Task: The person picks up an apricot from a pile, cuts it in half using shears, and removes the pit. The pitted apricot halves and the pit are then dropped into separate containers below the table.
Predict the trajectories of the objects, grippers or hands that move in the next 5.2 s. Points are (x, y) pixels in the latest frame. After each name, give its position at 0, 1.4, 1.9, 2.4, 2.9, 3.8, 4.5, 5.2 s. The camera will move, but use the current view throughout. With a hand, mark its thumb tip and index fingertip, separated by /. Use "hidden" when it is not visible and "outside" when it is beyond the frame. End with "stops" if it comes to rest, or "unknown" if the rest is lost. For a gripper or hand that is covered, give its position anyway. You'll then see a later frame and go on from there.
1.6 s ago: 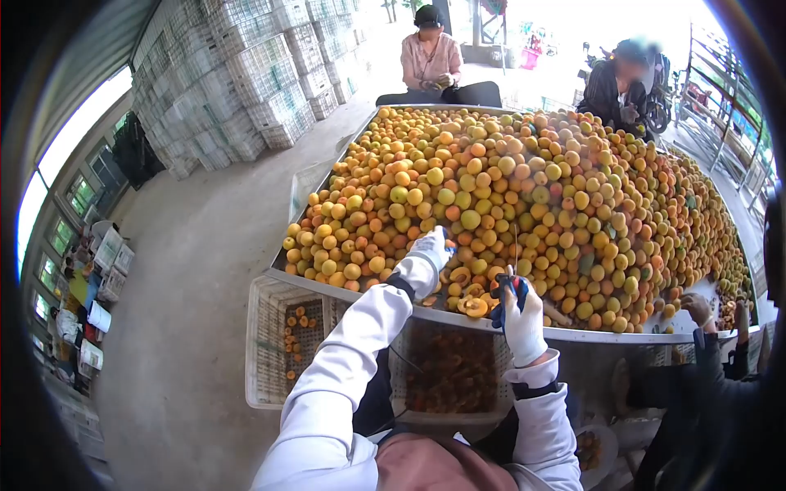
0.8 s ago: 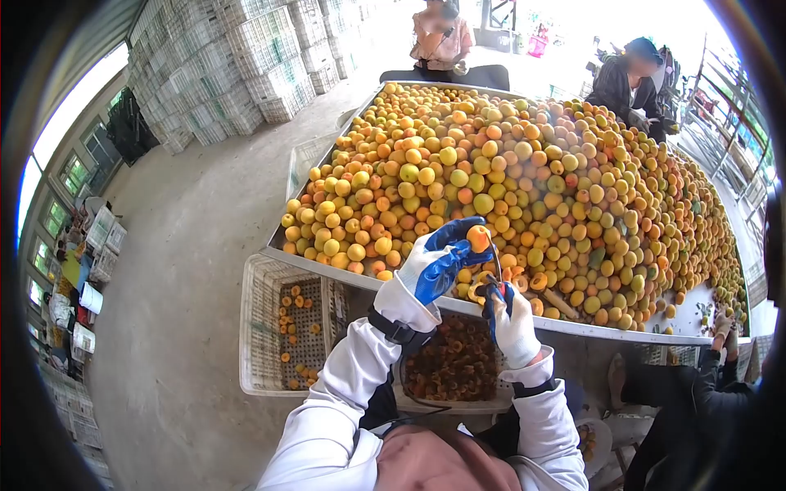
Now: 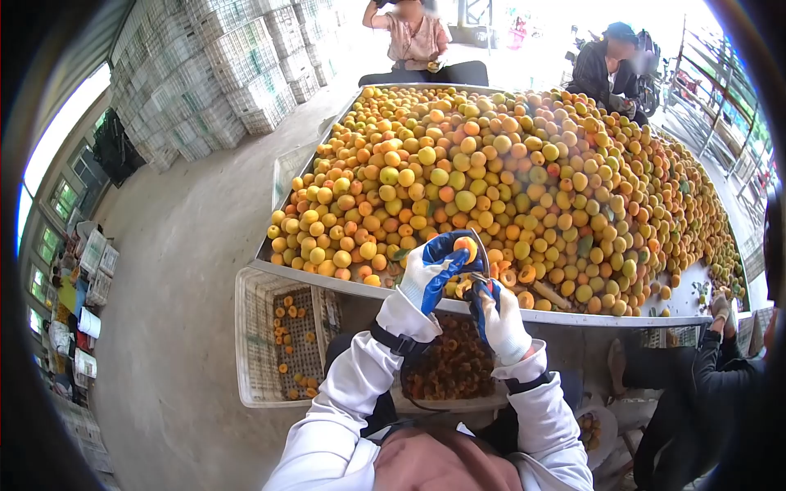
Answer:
red-handled curved fruit knife: (488, 273) (471, 280) (471, 273) (468, 276) (480, 270) (477, 282) (462, 277) (490, 258)
orange apricot: (465, 249) (478, 259) (477, 262) (478, 265) (479, 261) (474, 265) (467, 265) (481, 272)
left hand: (464, 251)/(470, 236) (471, 253)/(482, 256) (474, 252)/(480, 251) (476, 251)/(481, 262) (472, 257)/(484, 247) (466, 253)/(475, 257) (457, 251)/(470, 257) (480, 283)/(480, 247)
right hand: (480, 294)/(469, 288) (465, 291)/(467, 288) (466, 291)/(465, 289) (467, 285)/(449, 303) (474, 285)/(466, 296) (470, 296)/(469, 289) (456, 288)/(447, 292) (479, 293)/(479, 277)

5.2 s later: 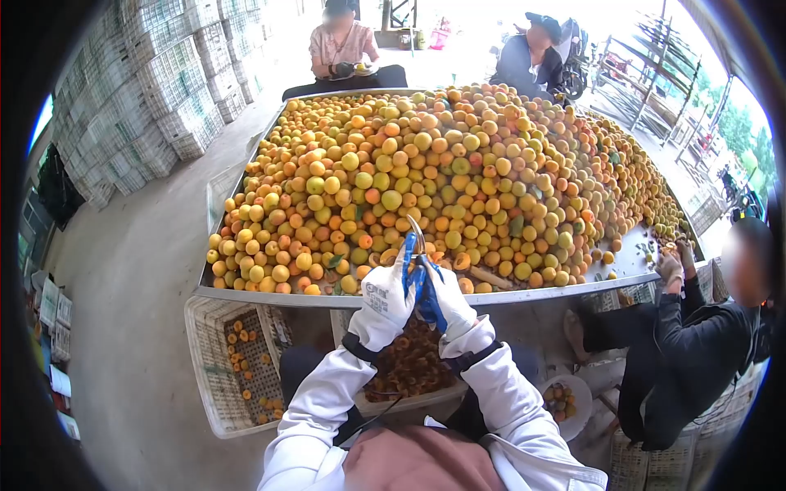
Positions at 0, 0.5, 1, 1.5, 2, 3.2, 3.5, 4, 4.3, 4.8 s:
red-handled curved fruit knife: (421, 250) (439, 253) (460, 242) (445, 243) (434, 252) (436, 273) (432, 281) (416, 274) (427, 267) (431, 272)
orange apricot: (414, 265) (396, 271) hidden hidden hidden hidden hidden hidden hidden hidden
yellow apricot: hidden hidden hidden hidden (392, 219) (412, 240) (425, 254) stops
left hand: (414, 275)/(408, 240) (375, 245)/(401, 245) (265, 287)/(262, 274) (306, 275)/(312, 251) (382, 225)/(392, 201) (417, 250)/(416, 225) (432, 264)/(427, 240) (428, 257)/(425, 245) (422, 250)/(438, 252) (431, 251)/(429, 248)
right hand: (416, 286)/(413, 271) (417, 272)/(415, 261) (450, 254)/(457, 245) (440, 256)/(444, 253) (430, 268)/(431, 259) (436, 287)/(427, 287) (427, 290)/(425, 292) (411, 289)/(406, 295) (423, 283)/(418, 284) (428, 285)/(423, 285)

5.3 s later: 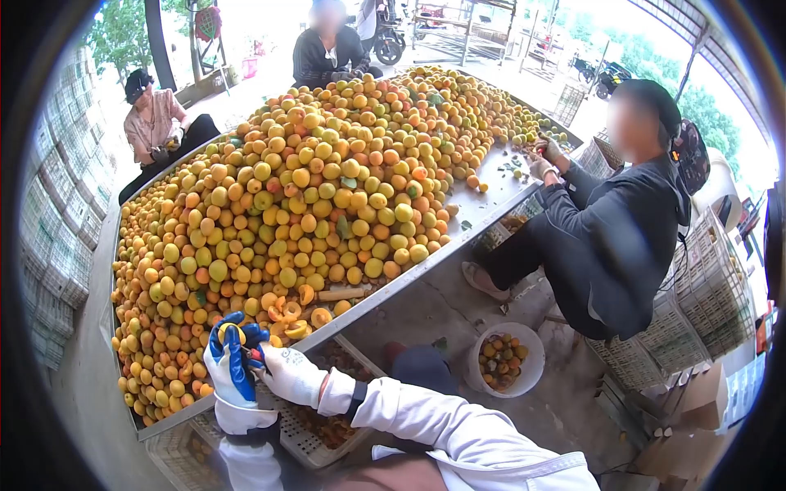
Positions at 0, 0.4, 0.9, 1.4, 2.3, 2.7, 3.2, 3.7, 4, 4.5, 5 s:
red-handled curved fruit knife: (249, 351) (242, 353) (236, 361) (258, 314) (266, 307) (268, 293) (261, 307) (262, 298) (262, 301) (261, 308) (247, 339)
yellow apricot: (230, 334) (230, 339) (226, 342) (222, 338) (254, 330) (245, 333) (252, 325) hidden hidden hidden hidden
yellow-orange apricot: hidden hidden hidden hidden hidden hidden hidden hidden hidden (233, 351) (201, 328)
left hand: (230, 327)/(238, 317) (223, 326)/(234, 320) (223, 341)/(235, 318) (207, 332)/(224, 324) (250, 339)/(255, 319) (235, 336)/(243, 315) (252, 332)/(254, 321) (174, 414)/(153, 395) (229, 361)/(221, 352) (238, 359)/(221, 331) (193, 337)/(193, 312)
right hand: (256, 367)/(257, 360) (244, 359)/(250, 382) (243, 358)/(261, 387) (256, 338)/(253, 327) (257, 325)/(258, 330) (261, 306)/(260, 313) (254, 328)/(249, 315) (256, 317)/(251, 309) (258, 317)/(251, 307) (260, 327)/(256, 319) (253, 353)/(249, 352)

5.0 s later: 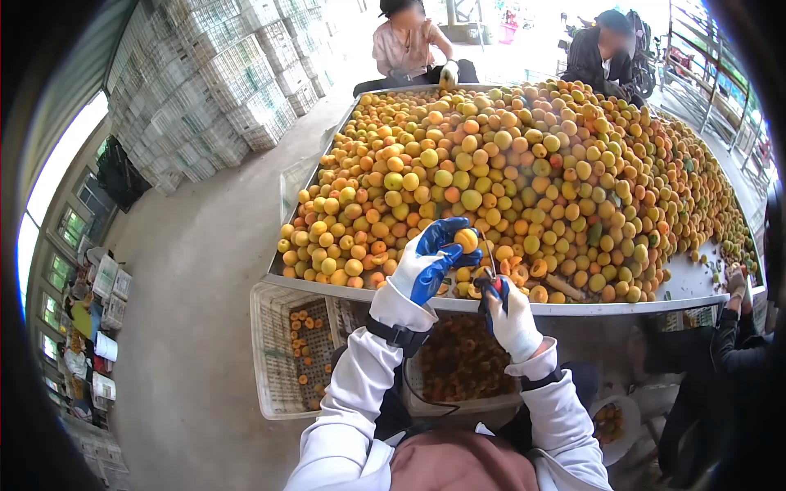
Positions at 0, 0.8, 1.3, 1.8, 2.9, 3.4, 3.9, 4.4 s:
red-handled curved fruit knife: (495, 275) (491, 284) (494, 275) (491, 280) (514, 260) (517, 261) (532, 255) (551, 245)
yellow-orange apricot: (465, 241) (464, 250) (487, 258) (485, 254) (498, 286) (499, 280) (487, 269) (450, 262)
left hand: (456, 244)/(463, 222) (462, 259)/(453, 215) (477, 258)/(489, 248) (475, 245)/(490, 254) (496, 294)/(491, 279) (501, 284)/(498, 277) (457, 238)/(484, 262) (443, 241)/(459, 264)
right hand: (492, 290)/(487, 286) (489, 301)/(481, 294) (488, 291)/(483, 286) (483, 294)/(480, 288) (515, 270)/(496, 272) (508, 270)/(495, 268) (520, 268)/(504, 257) (533, 256)/(529, 250)

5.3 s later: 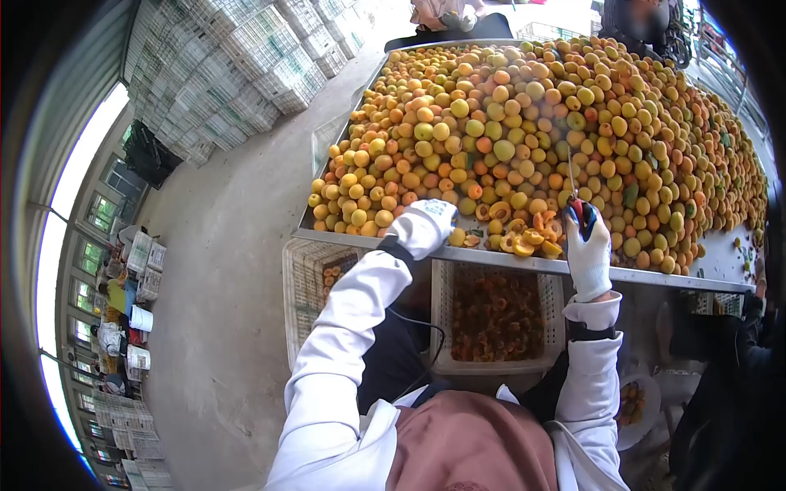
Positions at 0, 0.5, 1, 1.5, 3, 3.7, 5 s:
red-handled curved fruit knife: (575, 196) (582, 194) (559, 208) (530, 222) (513, 234) (503, 238) (498, 237)
yellow-green apricot: hidden hidden (489, 186) (510, 183) (501, 206) (506, 223) (496, 224)
left hand: (447, 224)/(448, 219) (471, 217)/(462, 199) (491, 200)/(492, 172) (499, 189)/(509, 168) (497, 195)/(513, 191) (504, 207)/(509, 216) (497, 207)/(501, 219)
right hand: (570, 213)/(575, 206) (577, 212)/(582, 205) (555, 228)/(556, 224) (525, 240)/(519, 239) (506, 246)/(502, 246) (504, 237)/(493, 234) (501, 233)/(488, 242)

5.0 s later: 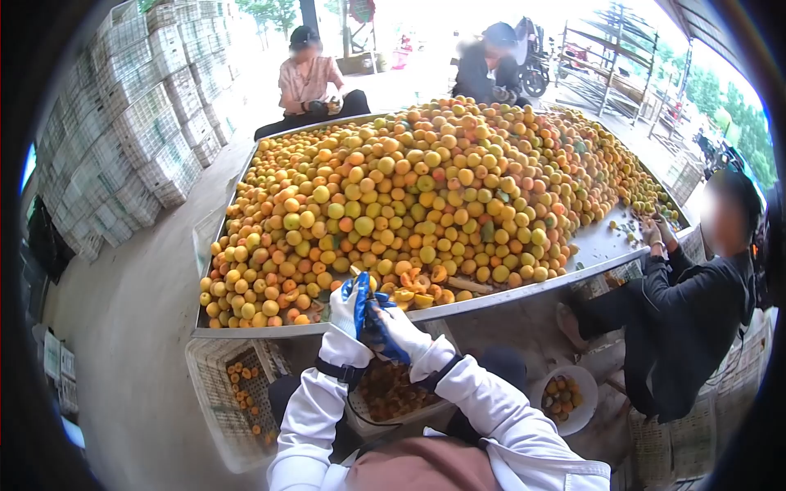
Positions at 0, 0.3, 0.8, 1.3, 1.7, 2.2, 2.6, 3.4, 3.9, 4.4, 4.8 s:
red-handled curved fruit knife: (371, 302) (400, 276) (405, 272) (408, 271) (432, 259) (397, 289) (411, 274) (397, 288) (380, 305) stops
yellow-green apricot: (366, 292) (342, 276) (397, 303) (386, 296) (383, 284) (380, 304) hidden hidden hidden hidden hidden
small orange apricot: hidden hidden hidden hidden hidden hidden hidden (323, 282) (345, 280) (339, 290) (353, 291)
left hand: (363, 277)/(369, 286) (335, 267)/(346, 265) (405, 312)/(390, 288) (392, 298)/(386, 285) (341, 263)/(370, 272) (373, 288)/(393, 295) (244, 320)/(232, 321) (318, 286)/(324, 268) (344, 289)/(344, 269) (338, 300)/(340, 275) (350, 296)/(358, 281)
right hand: (373, 298)/(363, 309) (390, 294)/(384, 298) (401, 287)/(391, 292) (400, 290)/(391, 291) (420, 270)/(409, 266) (390, 302)/(385, 282) (406, 294)/(400, 281) (395, 300)/(385, 292) (393, 319)/(380, 314) (385, 326)/(379, 323) (383, 320)/(376, 318)

